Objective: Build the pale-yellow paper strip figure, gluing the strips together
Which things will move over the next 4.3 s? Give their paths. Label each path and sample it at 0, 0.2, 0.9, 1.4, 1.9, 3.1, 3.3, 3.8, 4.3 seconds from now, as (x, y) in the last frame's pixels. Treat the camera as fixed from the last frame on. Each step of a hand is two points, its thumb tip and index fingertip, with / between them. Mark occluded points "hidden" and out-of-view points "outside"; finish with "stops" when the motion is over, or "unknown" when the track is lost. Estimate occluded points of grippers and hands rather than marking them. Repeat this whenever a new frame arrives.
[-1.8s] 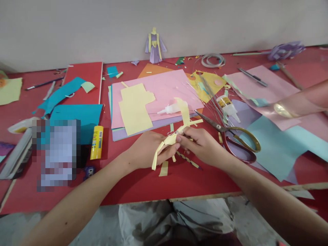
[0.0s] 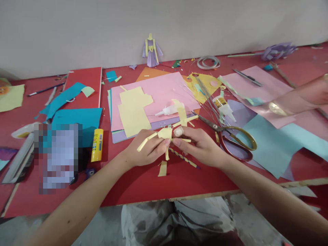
pale-yellow paper strip figure: (165, 133) (163, 135) (164, 135) (166, 135) (168, 136) (170, 142) (170, 143) (170, 140) (169, 140)
right hand: (174, 141)/(178, 145) (173, 143)/(174, 145) (173, 142)/(174, 146) (172, 142)/(175, 146) (173, 143)/(177, 146) (178, 146)/(178, 149) (180, 146)/(181, 151) (178, 144)/(182, 150) (177, 145)/(180, 149)

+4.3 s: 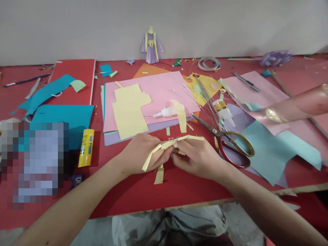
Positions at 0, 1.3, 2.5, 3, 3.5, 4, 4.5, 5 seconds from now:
pale-yellow paper strip figure: (167, 144) (162, 140) (168, 143) (170, 143) (155, 131) (153, 133) (157, 138) (165, 150)
small translucent glue bottle: (168, 111) (168, 111) (168, 111) (168, 111) (168, 111) (170, 109) (174, 108) (174, 108)
wide pale-yellow paper scrap: (181, 117) (181, 117) (181, 117) (181, 117) (181, 117) (177, 101) (179, 87) (178, 108)
left hand: (170, 147)/(161, 154) (170, 146)/(159, 154) (172, 151)/(158, 157) (172, 152)/(160, 156) (162, 139)/(157, 149) (162, 140)/(156, 151) (165, 146)/(154, 154) (170, 160)/(150, 165)
right hand: (176, 150)/(179, 155) (187, 143)/(187, 141) unknown

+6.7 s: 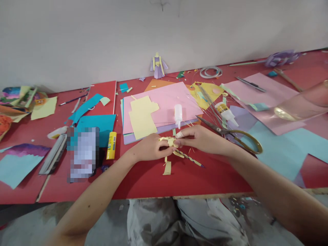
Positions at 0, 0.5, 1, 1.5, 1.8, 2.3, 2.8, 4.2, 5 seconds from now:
pale-yellow paper strip figure: (172, 142) (177, 135) (174, 134) (173, 131) (174, 128) (173, 129) (171, 135) (176, 146) (170, 134)
left hand: (174, 148)/(168, 154) (171, 137)/(174, 133) (170, 139)/(169, 141) (169, 136)/(170, 136) (172, 137)/(170, 142) (166, 125)/(166, 135) (171, 133)/(158, 142) (175, 141)/(168, 150) (168, 129)/(164, 138)
right hand: (174, 143)/(179, 148) (180, 132)/(179, 137) (175, 132)/(178, 139) (176, 127)/(176, 135) (179, 125)/(178, 132) (175, 127)/(178, 136) (173, 133)/(179, 141) (174, 139)/(181, 144) (180, 125)/(178, 125)

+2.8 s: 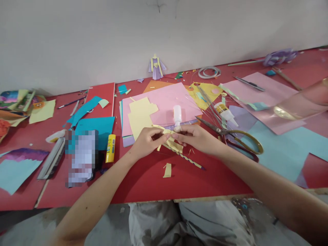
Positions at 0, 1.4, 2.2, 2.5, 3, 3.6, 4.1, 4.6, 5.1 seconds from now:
pale-yellow paper strip figure: (170, 137) (175, 148) (170, 135) (170, 136) (173, 142) (174, 144) (175, 144) stops
small translucent glue bottle: (177, 113) (177, 113) (174, 114) (174, 113) (170, 118) (168, 121) (169, 123) (167, 124) (166, 125)
left hand: (170, 135)/(157, 144) (175, 143)/(167, 152) (167, 131)/(163, 140) (168, 132)/(165, 140) (173, 139)/(166, 146) (174, 141)/(167, 149) (173, 142)/(167, 149) stops
right hand: (172, 135)/(178, 142) (173, 141)/(180, 146) (180, 126)/(177, 127) (179, 126)/(178, 125) (186, 128)/(176, 129) (187, 132)/(179, 133) (187, 133)/(181, 134) (184, 136)/(179, 136) (184, 135)/(177, 134)

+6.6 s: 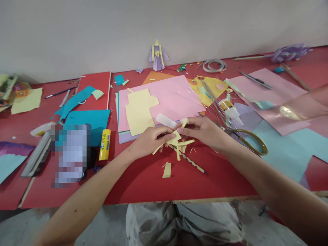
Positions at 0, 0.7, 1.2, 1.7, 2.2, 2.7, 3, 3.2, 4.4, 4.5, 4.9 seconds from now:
left hand: (176, 135)/(174, 141) (175, 133)/(170, 142) (175, 135)/(168, 143) (174, 135)/(169, 142) (175, 135)/(171, 141) (178, 138)/(169, 143) (176, 140)/(170, 143) (177, 143)/(173, 143) (175, 137)/(167, 145) stops
right hand: (176, 132)/(174, 130) (175, 136)/(169, 129) (175, 135)/(169, 131) (175, 137)/(169, 131) (174, 137)/(170, 131) (175, 137)/(170, 132) (173, 140)/(174, 137) (174, 138)/(174, 136) (175, 138)/(171, 136) stops

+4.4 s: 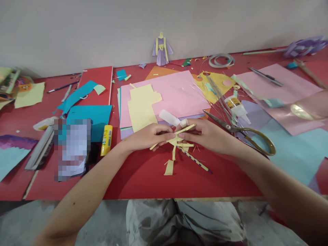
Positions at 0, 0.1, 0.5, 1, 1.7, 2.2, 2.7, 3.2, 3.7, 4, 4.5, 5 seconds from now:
left hand: (178, 135)/(169, 143) (178, 136)/(170, 143) (179, 136)/(169, 142) (179, 141)/(174, 145) (178, 140)/(175, 143) (176, 141)/(175, 144) stops
right hand: (179, 135)/(174, 133) (178, 135)/(175, 134) (178, 133)/(175, 133) (178, 128)/(177, 131) (178, 131)/(175, 132) (178, 133)/(174, 133) stops

